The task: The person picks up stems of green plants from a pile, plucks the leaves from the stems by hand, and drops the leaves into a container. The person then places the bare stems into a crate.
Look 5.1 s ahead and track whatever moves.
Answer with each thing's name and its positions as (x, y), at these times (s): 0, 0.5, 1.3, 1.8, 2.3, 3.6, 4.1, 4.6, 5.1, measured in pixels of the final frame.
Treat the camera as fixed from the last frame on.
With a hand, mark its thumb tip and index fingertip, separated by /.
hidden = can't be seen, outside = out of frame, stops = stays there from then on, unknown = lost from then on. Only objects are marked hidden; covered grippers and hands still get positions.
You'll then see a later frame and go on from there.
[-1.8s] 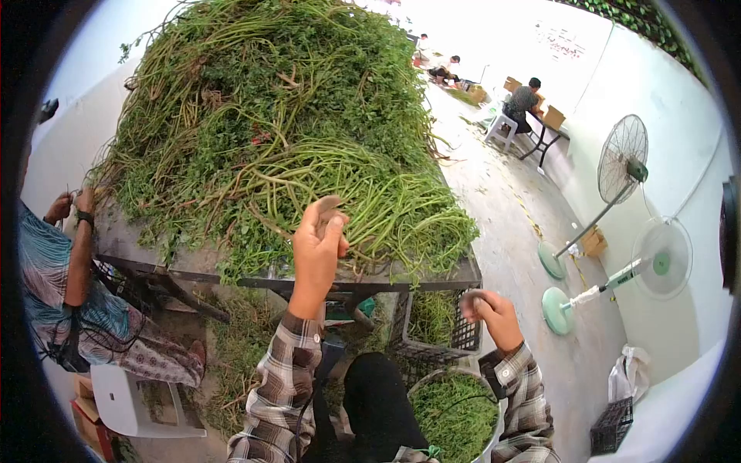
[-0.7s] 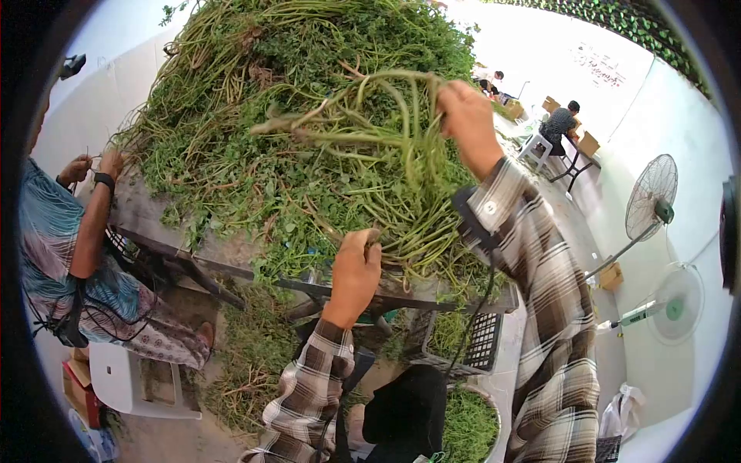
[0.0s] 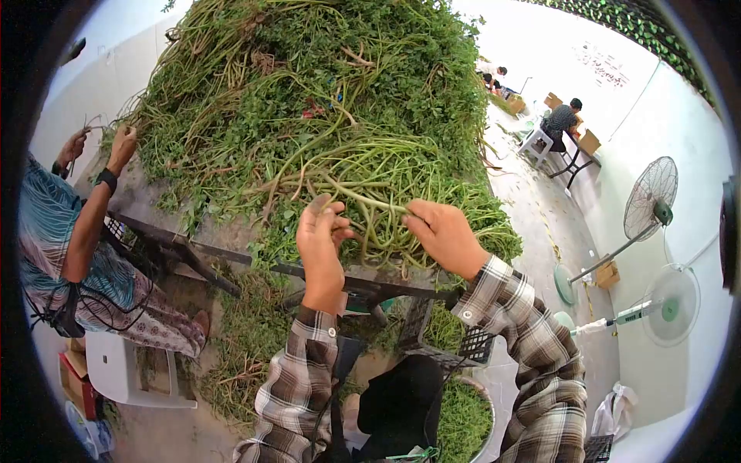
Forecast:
bunch of leafy green stems: (376, 204) (366, 224) (353, 211) (355, 201) (357, 195) (370, 193) (378, 201) (390, 205) (384, 205)
left hand: (329, 206)/(330, 196) (309, 202)/(324, 183) (331, 200)/(336, 189) (349, 198)/(349, 191) (352, 199)/(354, 199) (383, 214)/(376, 209) (390, 218)/(396, 220) (400, 218)/(403, 224) (408, 227)/(405, 235)
right hand: (408, 220)/(417, 218) (403, 248)/(402, 239) (360, 229)/(370, 231) (371, 211)/(378, 209) (375, 200)/(381, 196) (394, 186)/(400, 196) (401, 210)/(398, 204) (431, 181)/(427, 191) (401, 186)/(400, 189)

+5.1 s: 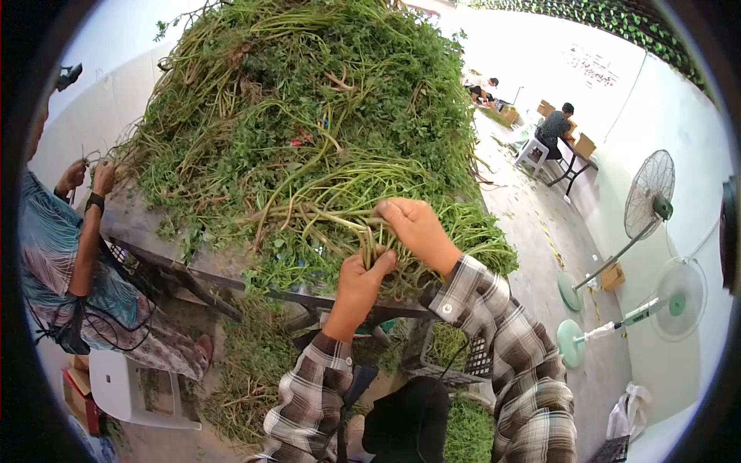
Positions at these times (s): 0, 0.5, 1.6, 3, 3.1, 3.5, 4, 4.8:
bunch of leafy green stems: (368, 229) (353, 229) (348, 222) (451, 174) (468, 161) (395, 191) (390, 237) (359, 240)
left hand: (392, 250)/(391, 257) (351, 234)/(360, 236) (376, 250)/(373, 245) (326, 215)/(347, 205) (335, 217)/(346, 204) (421, 281)/(385, 219) (400, 260)/(392, 235) (274, 242)/(308, 250)
right hand: (385, 209)/(385, 212) (432, 139)/(413, 164) (345, 246)/(353, 240) (476, 92)/(465, 113) (518, 64)/(505, 82) (370, 189)/(372, 194) (331, 254)/(336, 247) (409, 283)/(404, 248)

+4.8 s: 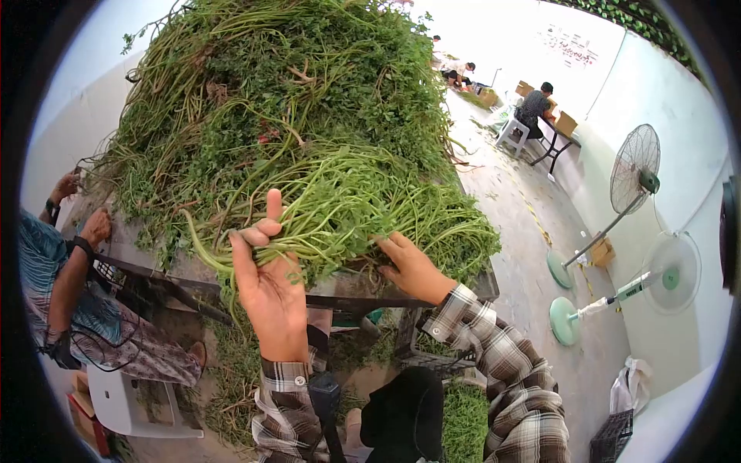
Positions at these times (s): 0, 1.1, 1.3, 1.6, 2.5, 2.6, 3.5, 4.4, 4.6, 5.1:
bunch of leafy green stems: (313, 231) (305, 253) (311, 260) (340, 271) (402, 358) (371, 337) (366, 353) (410, 366) stops
left hand: (230, 241)/(260, 246) (198, 249)/(219, 272) (205, 248)/(232, 270) (231, 244)/(262, 268) (321, 256)/(348, 315) (285, 251)/(304, 306) (297, 261)/(305, 315) (381, 281)/(375, 326) (390, 285)/(380, 329) (393, 287)/(381, 333)
right hand: (384, 272)/(375, 237) (413, 290)/(412, 270) (427, 340)/(417, 333) (505, 381)/(495, 378) (491, 397)/(479, 392) (451, 370)/(440, 357) (405, 370)/(401, 339) (431, 380)/(418, 376) (443, 368)/(433, 365) (445, 368)/(435, 358)

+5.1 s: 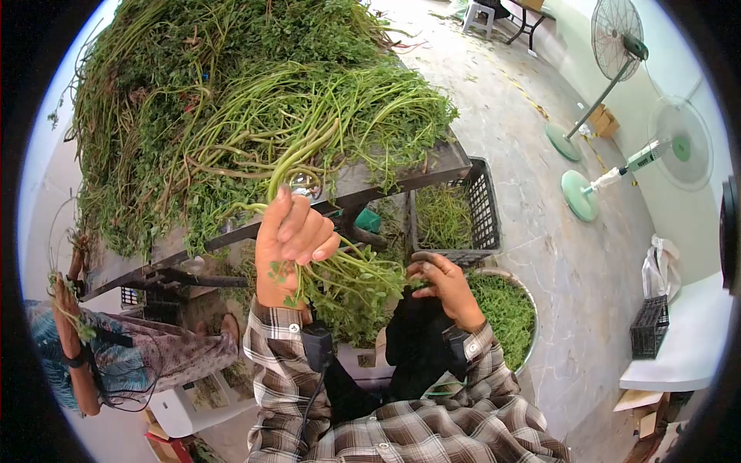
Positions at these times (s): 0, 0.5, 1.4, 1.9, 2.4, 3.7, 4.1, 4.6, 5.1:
bunch of leafy green stems: (330, 269) (330, 270) (276, 213) (333, 209) (335, 211) (280, 207) (283, 215) (274, 221) (277, 226)
thin leafy sprig: hidden hidden (554, 235) (376, 188) hidden hidden hidden hidden hidden
left hand: (283, 184)/(278, 238) (296, 190)/(288, 242) (280, 181)/(297, 203) (359, 206)/(370, 196) (361, 207)/(366, 200) (271, 179)/(295, 178) (268, 178)/(294, 183) (242, 180)/(266, 181) (227, 185)/(257, 199)
right hand: (425, 265)/(414, 255) (375, 267)/(360, 265) (601, 209)/(593, 205) (386, 177)/(378, 180) (374, 198)/(371, 176) (329, 227)/(328, 209) (342, 213)/(342, 219) (362, 233)/(353, 241) (345, 221)/(339, 199)

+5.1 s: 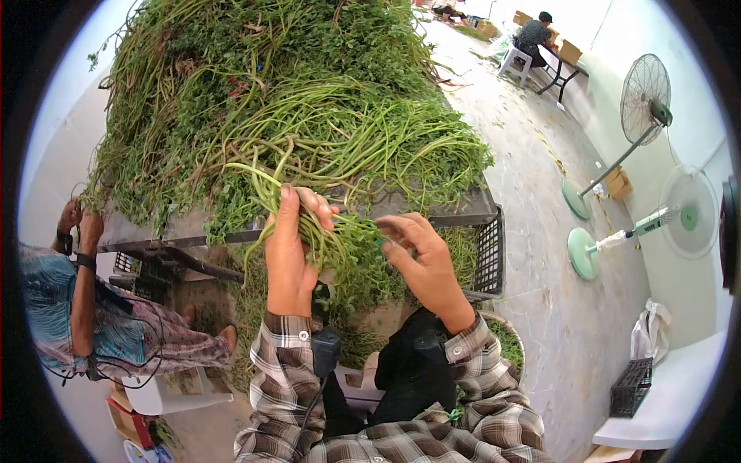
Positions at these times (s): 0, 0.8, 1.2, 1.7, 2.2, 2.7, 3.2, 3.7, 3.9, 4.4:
bunch of leafy green stems: (324, 237) (327, 239) (342, 242) (321, 238) (326, 231) (301, 243) (324, 241) (325, 248) (315, 248) (329, 245)
small plucked leaves: hidden hidden (441, 279) (446, 290) (435, 304) (422, 318) hidden hidden hidden hidden
left hand: (283, 185)/(309, 206) (303, 190)/(325, 216) (297, 189)/(323, 216) (264, 190)/(288, 192) (300, 189)/(327, 204) (227, 194)/(248, 210) (251, 193)/(274, 207) (271, 190)/(297, 214) (232, 194)/(252, 210) (260, 194)/(284, 210)
right hand: (387, 246)/(383, 224) (393, 267)/(397, 264) (443, 278)/(445, 276) (447, 267)/(431, 261) (356, 251)/(356, 240) (416, 286)/(409, 301) (386, 262)/(377, 266) (344, 274)/(354, 274) (383, 309)/(389, 311) (375, 276)/(368, 261)

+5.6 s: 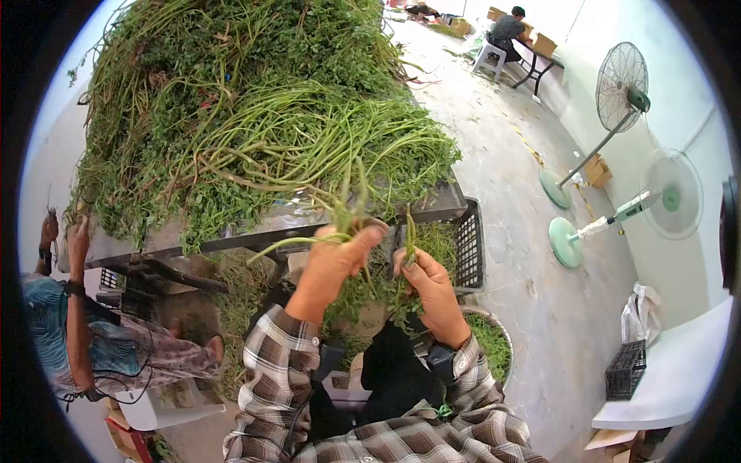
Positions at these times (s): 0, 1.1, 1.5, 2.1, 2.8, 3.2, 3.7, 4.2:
bunch of leafy green stems: (350, 237) (341, 243) (384, 246) (366, 246) (358, 248) (377, 248) (363, 250) (375, 258)
thin leafy sprig: (405, 278) (423, 299) (414, 295) (399, 273) (395, 295) (406, 299) (393, 299) (399, 282)
left hand: (370, 226)/(374, 233) (350, 216)/(358, 221) (410, 249)/(411, 256) (389, 239)/(389, 245) (383, 236)/(388, 252) (402, 241)/(404, 257) (389, 247)/(394, 254) (399, 258)/(404, 266)
right hand: (407, 262)/(396, 265) (425, 269)/(419, 288) (413, 263)/(398, 277) (399, 272)/(389, 278) (387, 271)/(376, 281) (403, 272)/(391, 279) (389, 264)/(378, 284) (397, 287)/(393, 296)

